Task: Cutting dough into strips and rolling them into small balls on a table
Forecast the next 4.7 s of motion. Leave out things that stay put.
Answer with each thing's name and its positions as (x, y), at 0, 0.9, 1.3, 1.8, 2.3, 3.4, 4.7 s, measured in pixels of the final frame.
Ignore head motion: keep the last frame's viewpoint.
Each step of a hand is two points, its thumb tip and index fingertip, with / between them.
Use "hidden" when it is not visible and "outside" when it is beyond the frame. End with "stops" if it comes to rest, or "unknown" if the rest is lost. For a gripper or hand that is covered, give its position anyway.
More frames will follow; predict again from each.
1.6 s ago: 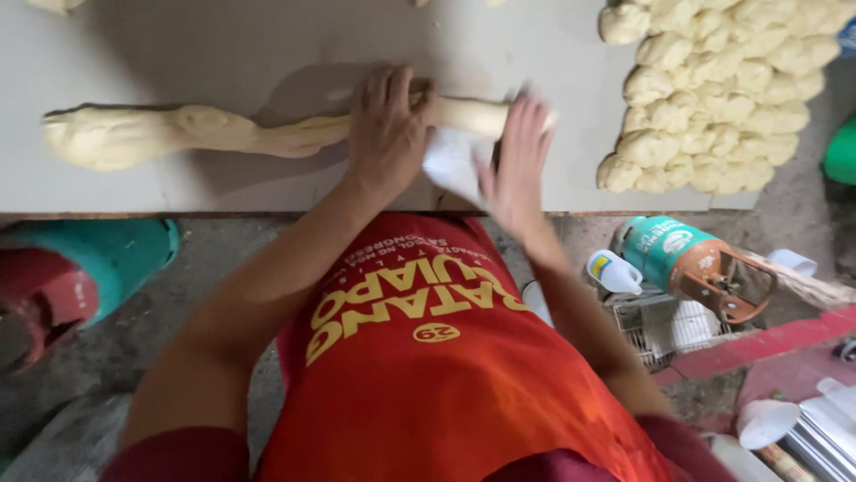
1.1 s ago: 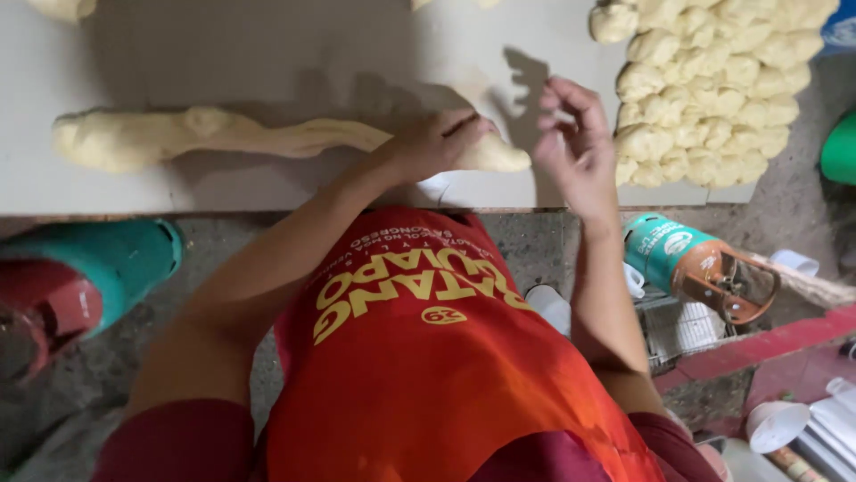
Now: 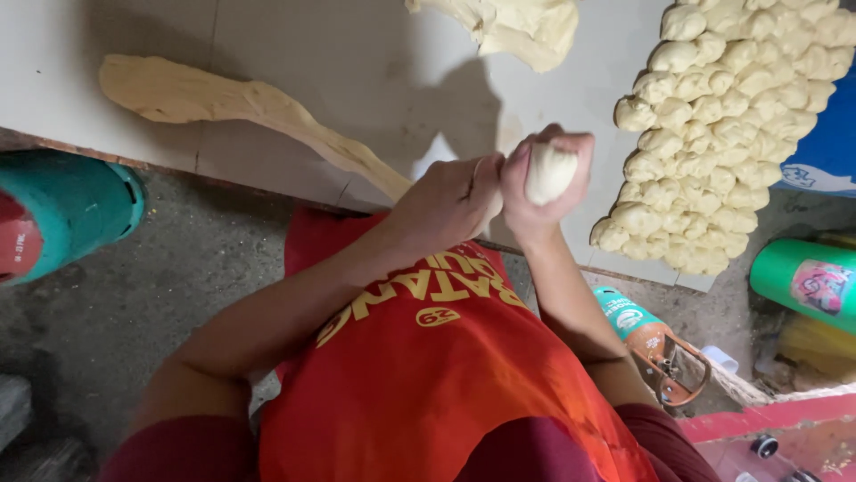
small dough ball: (551, 171) (512, 168) (646, 137) hidden hidden hidden hidden
small dough ball: hidden hidden hidden hidden (522, 152) (648, 164) hidden
left hand: (500, 178)/(489, 208) (478, 155)/(483, 115) (435, 162)/(440, 123) (453, 154)/(451, 127) (521, 126)/(503, 182) (449, 142)/(453, 79) (490, 141)/(515, 83)
right hand: (521, 141)/(546, 142) (500, 181)/(510, 173) (638, 146)/(655, 148) (562, 130)/(566, 102) (480, 166)/(510, 118) (596, 164)/(648, 152) (466, 148)/(478, 128)

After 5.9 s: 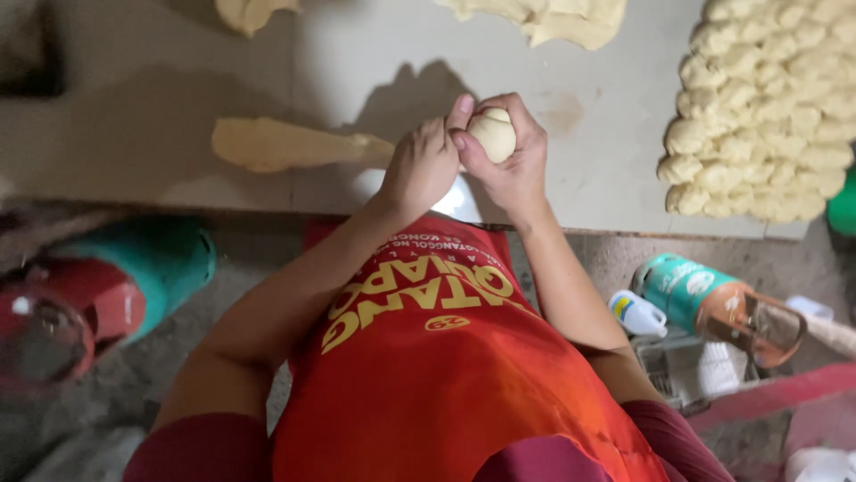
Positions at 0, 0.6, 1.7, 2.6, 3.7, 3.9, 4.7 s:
long dough rope: (341, 147) (334, 150) (388, 144) (666, 138) (546, 115) (522, 117) (509, 122)
small dough ball: (491, 135) (467, 142) hidden hidden hidden hidden hidden
left hand: (465, 138)/(464, 112) (475, 148)/(507, 87) (579, 104)/(589, 67) (459, 165)/(460, 135) (481, 104)/(443, 65) (587, 102)/(609, 53) (580, 154)/(578, 105)
right hand: (451, 138)/(473, 123) (460, 156)/(488, 103) (702, 147)/(700, 140) (792, 119)/(842, 125) (600, 180)/(620, 148) (678, 116)/(696, 79) (631, 148)/(659, 101)

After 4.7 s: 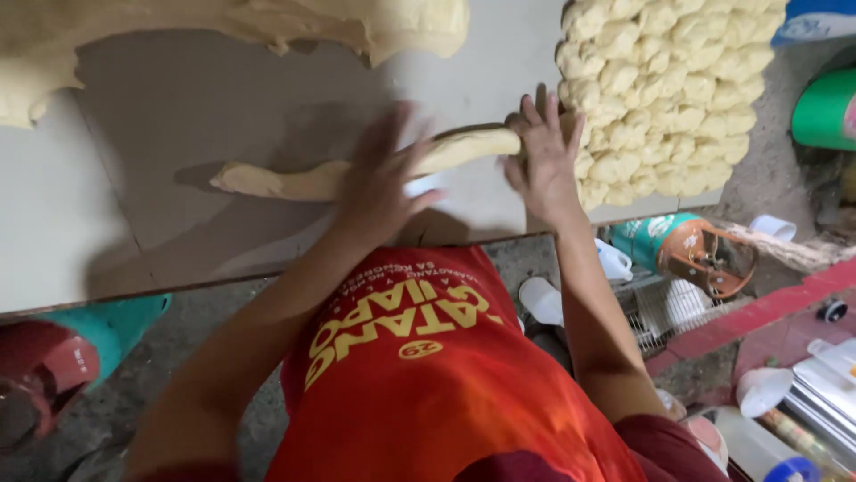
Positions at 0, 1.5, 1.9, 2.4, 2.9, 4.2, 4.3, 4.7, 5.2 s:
long dough rope: (350, 178) (406, 105) (428, 115) (428, 126) (421, 121) (430, 127) (430, 129) (413, 134) (443, 183)
small dough ball: hidden (481, 3) outside outside hidden hidden hidden hidden hidden
small dough ball: hidden hidden hidden hidden (517, 84) outside outside outside outside
small dough ball: hidden hidden hidden hidden hidden hidden hidden (483, 91) (526, 17)
left hand: (437, 194)/(421, 147) (469, 63)/(464, 20) (478, 85)/(496, 7) (491, 94)/(461, 56) (510, 70)/(514, 85) (467, 126)/(474, 82) (475, 113)/(470, 86) (466, 72)/(481, 121) (480, 155)/(473, 156)
right hand: (497, 173)/(514, 123) (487, 16)/outside (588, 11)/outside outside (485, 133)/(494, 52) outside outside (454, 120)/(474, 56) (495, 23)/(518, 6)

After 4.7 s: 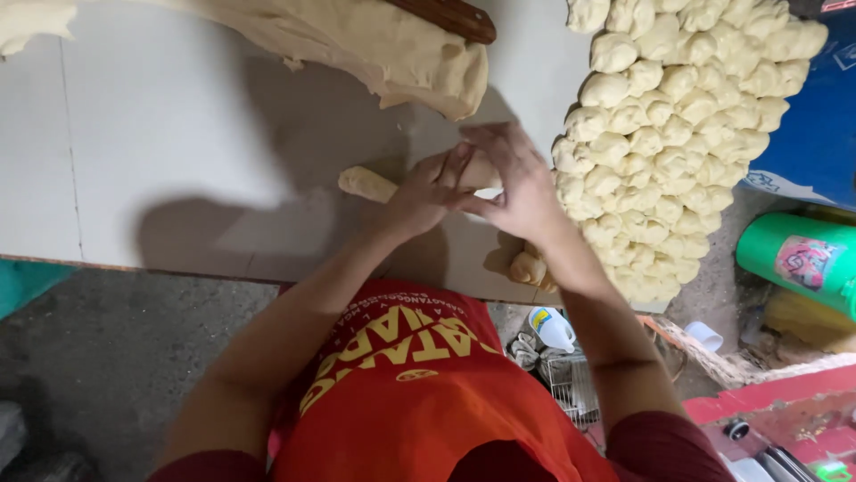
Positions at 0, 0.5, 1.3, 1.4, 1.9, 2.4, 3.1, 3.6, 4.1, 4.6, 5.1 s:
long dough rope: (401, 191) (417, 246) (380, 178) (418, 201) (467, 243) (437, 262) (395, 212) hidden hidden hidden hidden
small dough ball: (479, 170) (535, 112) (581, 57) hidden hidden hidden hidden hidden hidden hidden hidden
small dough ball: hidden hidden hidden hidden (504, 218) (486, 148) (545, 96) (545, 96) (545, 96) (591, 103) hidden
small dough ball: hidden hidden hidden hidden hidden hidden hidden (463, 215) (469, 151) (542, 218) (547, 134)
left hand: (468, 148)/(470, 194) (460, 228)/(454, 227) (425, 182)/(409, 168) (442, 190)/(430, 189) (501, 243)/(510, 185) (440, 248)/(430, 266) (389, 222)/(384, 209) (439, 226)/(427, 186) (373, 222)/(404, 198) (602, 118)/(581, 56) (603, 29)/(597, 7)
right hand: (444, 188)/(479, 137) (506, 108)/(530, 100) (510, 104)/(528, 60) (457, 177)/(468, 135) (462, 262)/(500, 190) (465, 150)/(504, 131) (444, 202)/(456, 153) (411, 248)/(435, 216) (432, 200)/(457, 152) (564, 233)/(576, 219) (591, 133)/(592, 118)

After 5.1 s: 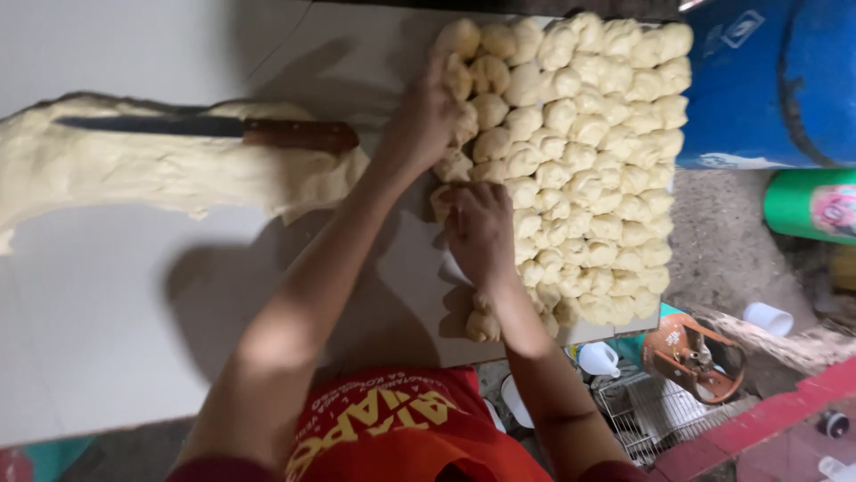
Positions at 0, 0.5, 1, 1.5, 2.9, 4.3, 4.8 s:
wooden-handled knife: (241, 129) (241, 129) (241, 129) (190, 189) (221, 257) (220, 314) (90, 300)
large dough slab: (160, 163) (160, 163) (160, 163) (156, 147) (247, 136) (137, 181) (149, 148)
ragged dough strip: hidden hidden hidden hidden hidden (120, 339) (153, 265)
left hand: (449, 111)/(437, 96) (311, 248)/(323, 222) (266, 307)/(278, 281) (11, 257)/outside (298, 230)/(288, 226) (103, 355)/(96, 364) (120, 266)/(104, 270)
right hand: (464, 203)/(457, 191) (593, 45)/(593, 31) (470, 66)/(481, 40) (282, 178)/(278, 154) (299, 238)/(269, 216) (309, 285)/(289, 255) (169, 264)/(137, 242)

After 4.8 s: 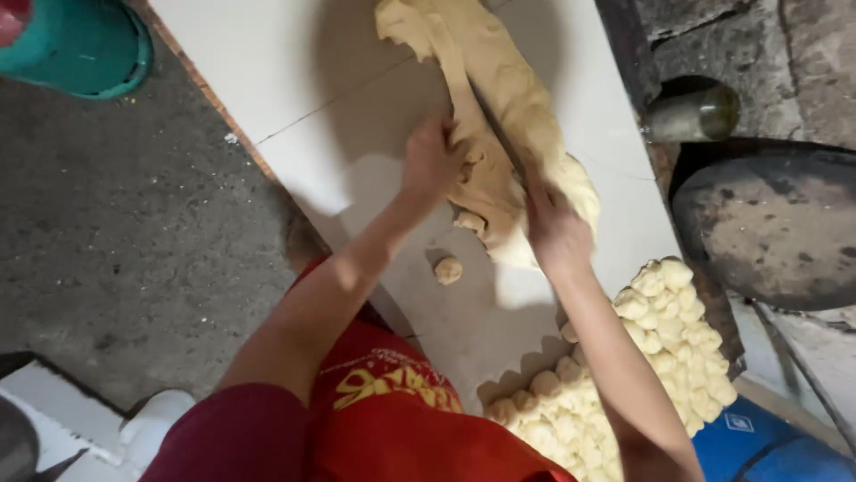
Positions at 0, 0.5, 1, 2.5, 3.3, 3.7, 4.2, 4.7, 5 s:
wooden-handled knife: (519, 171) (496, 76) (480, 126) (593, 135) hidden hidden hidden hidden hidden
large dough slab: (508, 100) (480, 68) (517, 125) stops
ragged dough strip: (471, 161) (417, 140) (414, 135) (446, 161) (481, 187) (423, 203) (451, 162) (416, 130) (419, 139)
left hand: (461, 138)/(446, 125) (436, 25)/outside (351, 87)/(366, 63) (495, 208)/(502, 160) (386, 106)/(376, 88) (342, 115)/(375, 70) (358, 118)/(383, 78) (272, 14)/outside outside
right hand: (521, 192)/(524, 162) (512, 114)/(515, 74) (496, 161)/(499, 125) (582, 180)/(575, 158) (529, 256)/(562, 256) (451, 261)/(485, 250) (419, 174)/(477, 164) (426, 132)/(420, 92) (430, 55)/(424, 46)

